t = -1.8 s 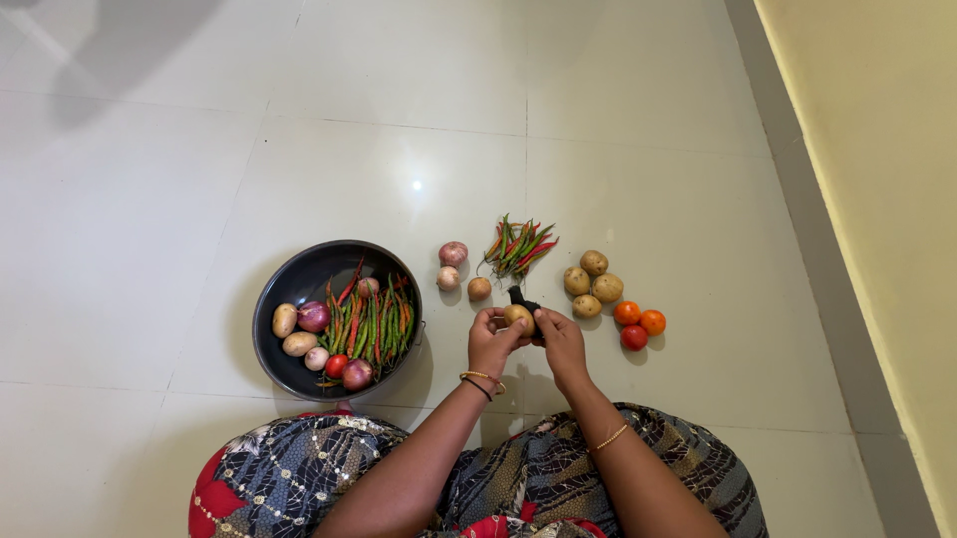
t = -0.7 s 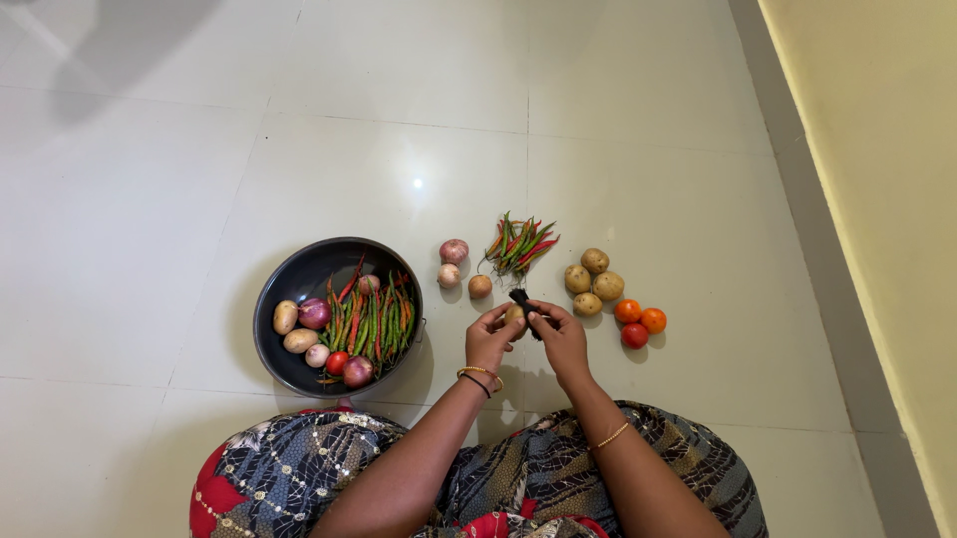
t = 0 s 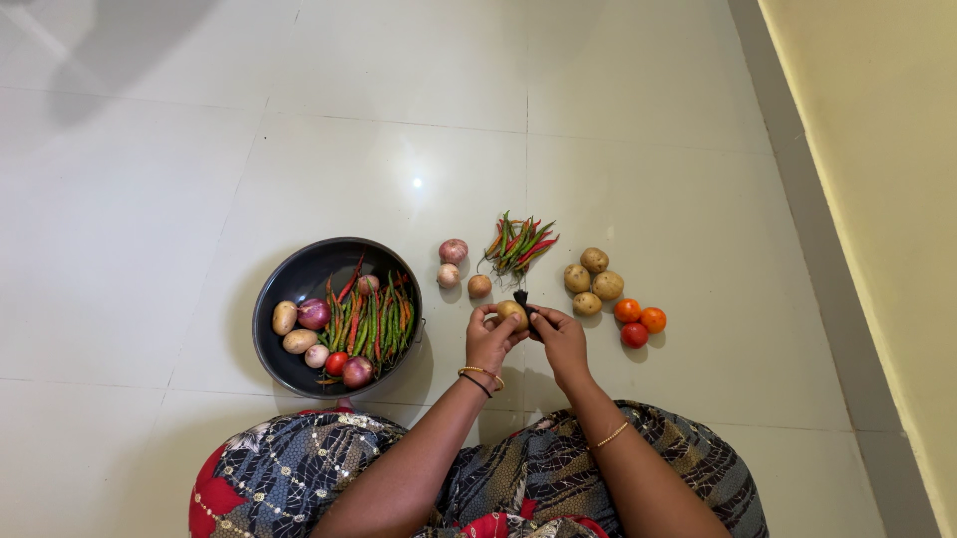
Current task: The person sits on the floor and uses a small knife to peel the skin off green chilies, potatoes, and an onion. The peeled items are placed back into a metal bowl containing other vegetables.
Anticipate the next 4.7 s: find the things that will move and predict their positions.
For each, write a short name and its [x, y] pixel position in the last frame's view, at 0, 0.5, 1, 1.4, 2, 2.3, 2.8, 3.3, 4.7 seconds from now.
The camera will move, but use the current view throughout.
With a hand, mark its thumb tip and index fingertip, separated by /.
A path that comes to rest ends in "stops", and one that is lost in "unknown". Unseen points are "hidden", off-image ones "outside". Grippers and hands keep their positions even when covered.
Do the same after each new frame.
light brown potato: [510, 315] [513, 312] [515, 314] [502, 308] [524, 318] [521, 316] [509, 314] [528, 318] [532, 322]
left hand: [513, 314]/[500, 307] [521, 315]/[509, 306] [521, 318]/[508, 305] [513, 311]/[492, 304] [530, 322]/[521, 309] [524, 319]/[514, 309] [517, 314]/[503, 310] [528, 320]/[521, 311] [532, 323]/[532, 313]

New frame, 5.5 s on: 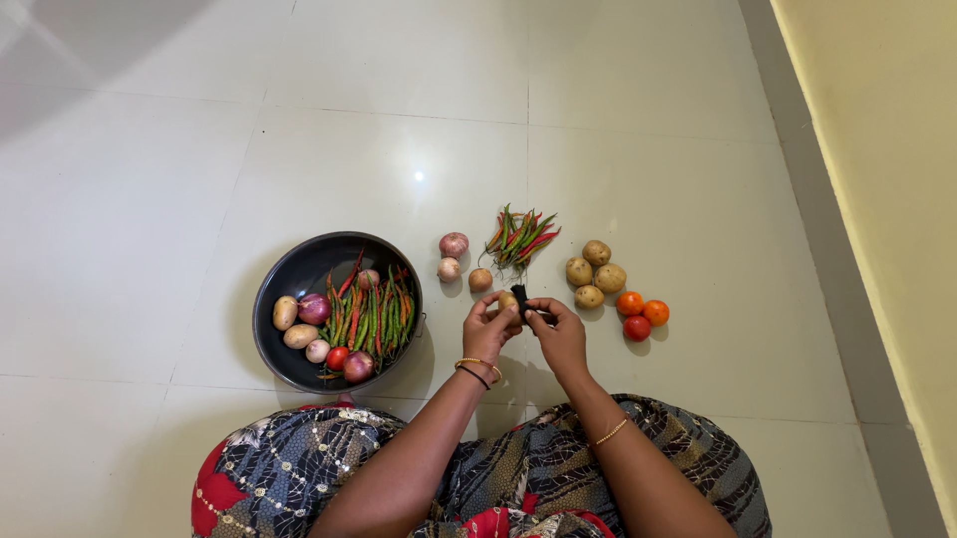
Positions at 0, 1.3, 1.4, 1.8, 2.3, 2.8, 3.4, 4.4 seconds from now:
light brown potato: [508, 305] [510, 305] [513, 306] [530, 319] [518, 310] [506, 307] [533, 318] [515, 312]
left hand: [512, 305]/[505, 294] [514, 307]/[505, 293] [518, 310]/[509, 294] [532, 321]/[527, 305] [515, 308]/[505, 296] [513, 304]/[501, 297] [531, 318]/[528, 303] [527, 316]/[513, 295]
right hand: [529, 313]/[528, 306] [531, 311]/[531, 305] [531, 311]/[531, 305] [546, 304]/[538, 301] [541, 305]/[533, 303] [528, 313]/[527, 307] [553, 300]/[544, 304] [535, 308]/[535, 304]

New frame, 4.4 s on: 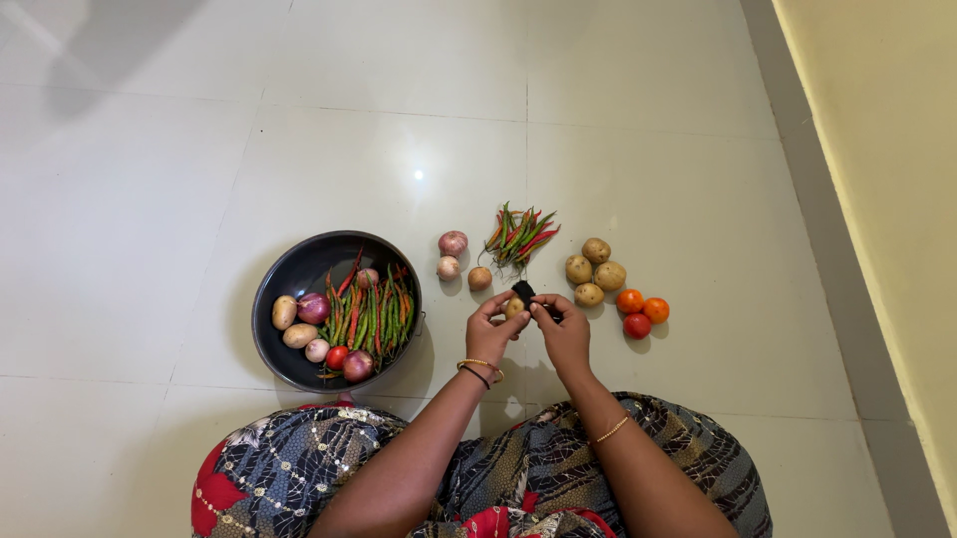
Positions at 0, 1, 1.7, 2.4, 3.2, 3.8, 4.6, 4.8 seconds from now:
left hand: [526, 313]/[512, 292] [509, 308]/[501, 297] [523, 314]/[518, 302] [511, 307]/[502, 297] [522, 314]/[518, 299] [507, 304]/[497, 297] [529, 319]/[520, 304] [523, 315]/[516, 303]

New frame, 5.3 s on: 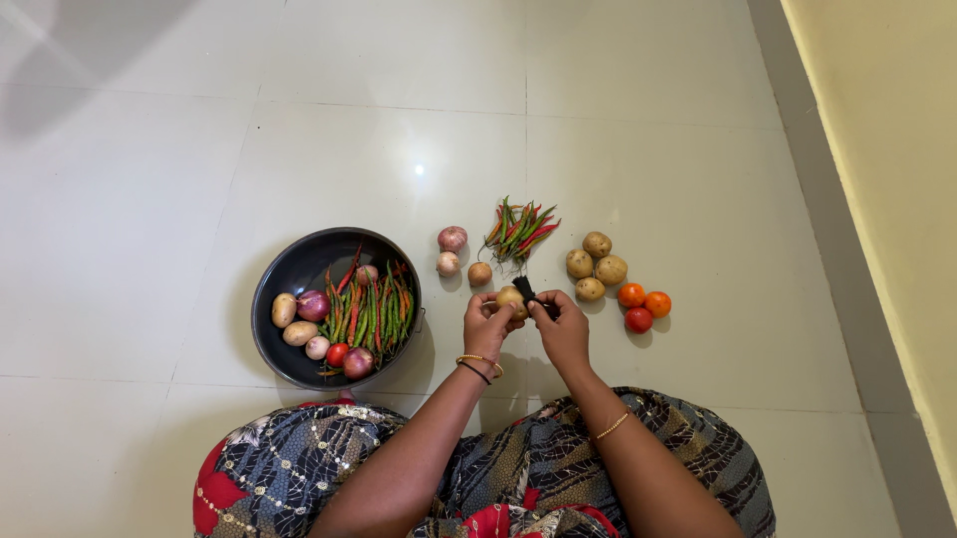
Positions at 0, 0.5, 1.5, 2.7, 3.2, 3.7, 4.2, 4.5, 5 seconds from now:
light brown potato: [510, 302] [523, 312] [514, 304] [513, 301] [529, 307] [510, 299] [526, 313] [532, 311] [510, 299]
left hand: [511, 302]/[501, 296] [526, 312]/[517, 300] [520, 305]/[508, 288] [513, 300]/[507, 289] [525, 310]/[522, 289] [511, 301]/[501, 286] [525, 314]/[524, 295] [526, 316]/[529, 295] [507, 300]/[502, 283]

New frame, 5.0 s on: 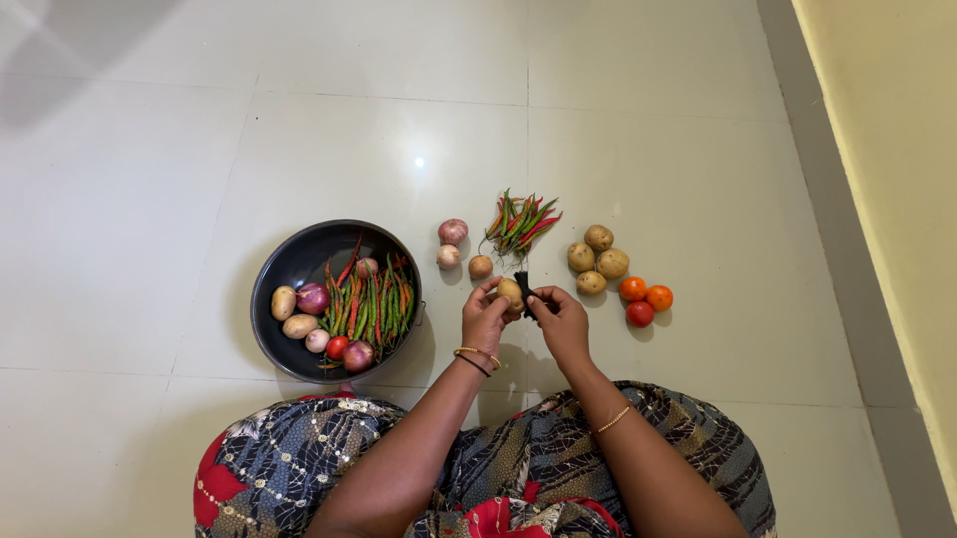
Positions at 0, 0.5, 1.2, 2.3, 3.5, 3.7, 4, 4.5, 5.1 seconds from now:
light brown potato: [510, 294] [525, 306] [512, 295] [514, 296] [512, 296] [517, 301] [533, 313] [515, 295] [525, 305]
left hand: [506, 296]/[501, 279] [522, 309]/[521, 290] [506, 296]/[507, 279] [507, 295]/[506, 280] [506, 295]/[506, 279] [512, 299]/[513, 283] [527, 311]/[534, 295] [508, 294]/[508, 279] [519, 304]/[523, 287]

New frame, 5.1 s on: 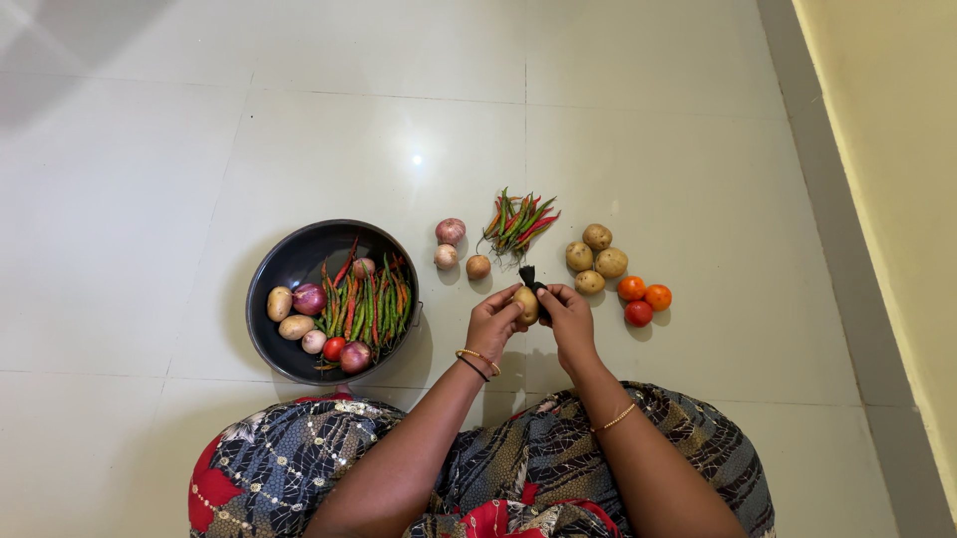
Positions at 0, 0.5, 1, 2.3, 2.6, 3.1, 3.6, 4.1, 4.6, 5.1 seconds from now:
left hand: [519, 302]/[522, 286] [505, 295]/[503, 278] [519, 305]/[520, 287] [511, 294]/[509, 285] [509, 293]/[507, 284] [510, 295]/[507, 285] [529, 310]/[523, 291] [510, 295]/[504, 283] [530, 310]/[527, 290] [508, 294]/[501, 281]

